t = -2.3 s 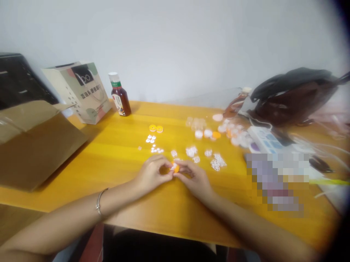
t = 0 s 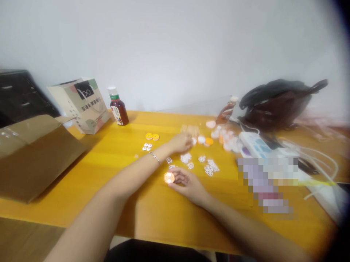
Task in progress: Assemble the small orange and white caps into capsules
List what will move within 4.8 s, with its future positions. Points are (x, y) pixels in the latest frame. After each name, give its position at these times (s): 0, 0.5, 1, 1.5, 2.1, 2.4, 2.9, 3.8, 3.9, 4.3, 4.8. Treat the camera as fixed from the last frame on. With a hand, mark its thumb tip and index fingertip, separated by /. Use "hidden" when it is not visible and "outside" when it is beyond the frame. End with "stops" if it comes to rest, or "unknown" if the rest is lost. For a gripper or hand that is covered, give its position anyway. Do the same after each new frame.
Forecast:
orange round cap: (170, 178) (169, 177) (171, 174) (174, 170) (175, 173) (175, 174) hidden hidden hidden hidden hidden
white round cap: (194, 141) (181, 147) (161, 160) (163, 162) (169, 169) (170, 173) (170, 173) (169, 178) (169, 178) (166, 184) (170, 188)
left hand: (192, 146)/(192, 147) (181, 148)/(178, 149) (158, 157)/(163, 151) (162, 165)/(167, 156) (167, 174)/(171, 163) (172, 179)/(174, 168) (172, 181)/(174, 169) (169, 185)/(177, 173) (169, 186)/(176, 174) (164, 190)/(173, 185) (170, 197)/(178, 185)
right hand: (169, 185)/(169, 174) (169, 184)/(169, 173) (170, 180)/(171, 169) (174, 177)/(175, 166) (174, 178)/(174, 168) (173, 180)/(172, 169) (172, 180)/(171, 170) (171, 183)/(172, 170) (171, 184)/(173, 169) (194, 159)/(194, 160) (201, 160)/(203, 159)

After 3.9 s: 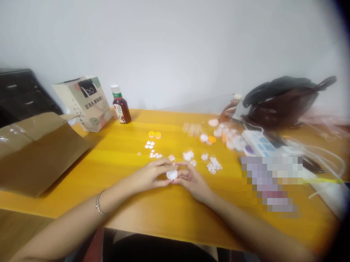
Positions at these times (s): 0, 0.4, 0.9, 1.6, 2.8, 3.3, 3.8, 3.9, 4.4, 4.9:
white round cap: (172, 175) (170, 181) (174, 184) stops
small white perforated plastic piece: (205, 156) (204, 156) (203, 156) (192, 146) (176, 158) (179, 157) (172, 163) (171, 165) (171, 165) (173, 162)
left hand: (172, 182)/(180, 171) (167, 187)/(176, 181) (173, 193)/(181, 182) (170, 160)/(175, 158) (171, 160)/(171, 157) (173, 158)/(175, 153) (169, 160)/(174, 158) (169, 162)/(175, 160) (169, 163)/(176, 162) (170, 160)/(173, 157)
right hand: (174, 180)/(176, 166) (197, 156)/(197, 157) (204, 158)/(206, 157) (190, 146)/(192, 150) (175, 160)/(176, 160) (179, 158)/(178, 158) (175, 164)/(171, 165) (174, 165)/(170, 167) (175, 164)/(171, 167) (175, 163)/(172, 164)

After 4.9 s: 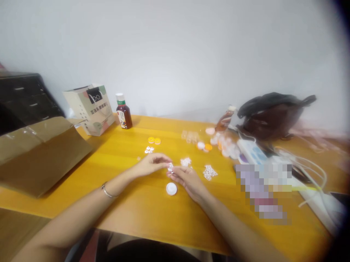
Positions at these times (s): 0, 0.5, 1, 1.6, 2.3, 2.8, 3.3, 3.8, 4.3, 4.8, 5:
left hand: (168, 165)/(171, 162) (170, 166)/(169, 166) (170, 164)/(170, 164) (170, 164)/(174, 161) (182, 164)/(187, 164) (184, 166)/(184, 166) (187, 163)/(187, 160) (168, 157)/(168, 153) (166, 160)/(168, 155) (167, 165)/(171, 162) (167, 165)/(171, 163)
right hand: (173, 168)/(170, 169) (173, 168)/(171, 169) (174, 166)/(172, 167) (173, 169)/(173, 166) (169, 172)/(170, 172) (169, 172)/(170, 172) (169, 172)/(171, 172) (173, 168)/(175, 167) (175, 167)/(177, 166) (172, 169)/(173, 168) (172, 169)/(173, 168)

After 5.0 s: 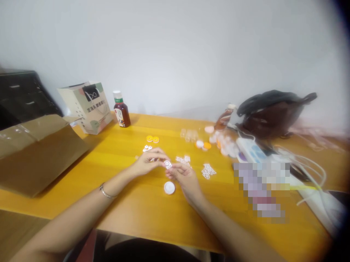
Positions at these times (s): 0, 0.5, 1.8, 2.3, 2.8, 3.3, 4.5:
white round cap: (170, 188) (170, 188) (170, 188) (170, 188) (169, 184) (170, 185) (170, 171)
small white perforated plastic piece: (168, 165) (169, 164) (169, 165) (168, 171) (169, 179) (170, 181) (169, 166)
left hand: (165, 164)/(169, 161) (167, 165)/(171, 162) (169, 165)/(170, 166) (167, 172)/(167, 169) (170, 182)/(170, 181) (169, 184)/(169, 184) (175, 139)/(176, 131)
right hand: (170, 168)/(172, 167) (172, 166)/(173, 166) (169, 168)/(170, 171) (171, 201)/(170, 182) (167, 191)/(169, 182) (167, 192)/(168, 182) (168, 174)/(170, 167)

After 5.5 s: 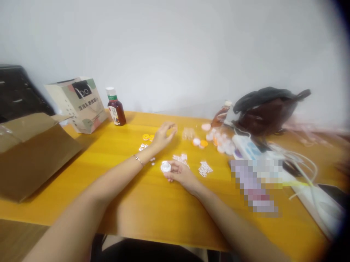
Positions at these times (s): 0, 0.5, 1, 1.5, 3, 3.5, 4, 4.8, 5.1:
clear plastic dome cap: (174, 129) (158, 153) (165, 163) stops
left hand: (175, 131)/(175, 125) (155, 153)/(154, 145) (163, 162)/(163, 154) (166, 166)/(166, 158) (165, 164)/(166, 157) (165, 166)/(164, 160) (162, 164)/(165, 157) (164, 166)/(162, 151) (164, 165)/(166, 154)
right hand: (164, 175)/(165, 165) (164, 172)/(164, 168) (164, 172)/(164, 167) (165, 172)/(163, 165) (164, 172)/(162, 166) (164, 172)/(163, 165) (166, 172)/(164, 173) stops

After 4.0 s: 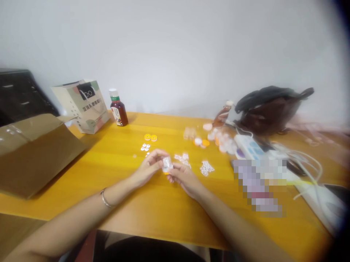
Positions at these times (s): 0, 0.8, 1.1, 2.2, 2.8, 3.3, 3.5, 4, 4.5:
left hand: (163, 162)/(166, 156) (166, 165)/(164, 150) (166, 163)/(167, 153) (165, 161)/(166, 149) (167, 165)/(166, 152) (166, 163)/(167, 149) (166, 162)/(167, 148) (170, 166)/(173, 164) (170, 164)/(171, 158)
right hand: (167, 171)/(165, 171) (166, 172)/(165, 171) (166, 172)/(166, 172) (166, 171)/(165, 169) (166, 172)/(166, 172) (167, 171)/(166, 171) (171, 167)/(166, 169) (174, 164)/(167, 169) (172, 166)/(166, 166)

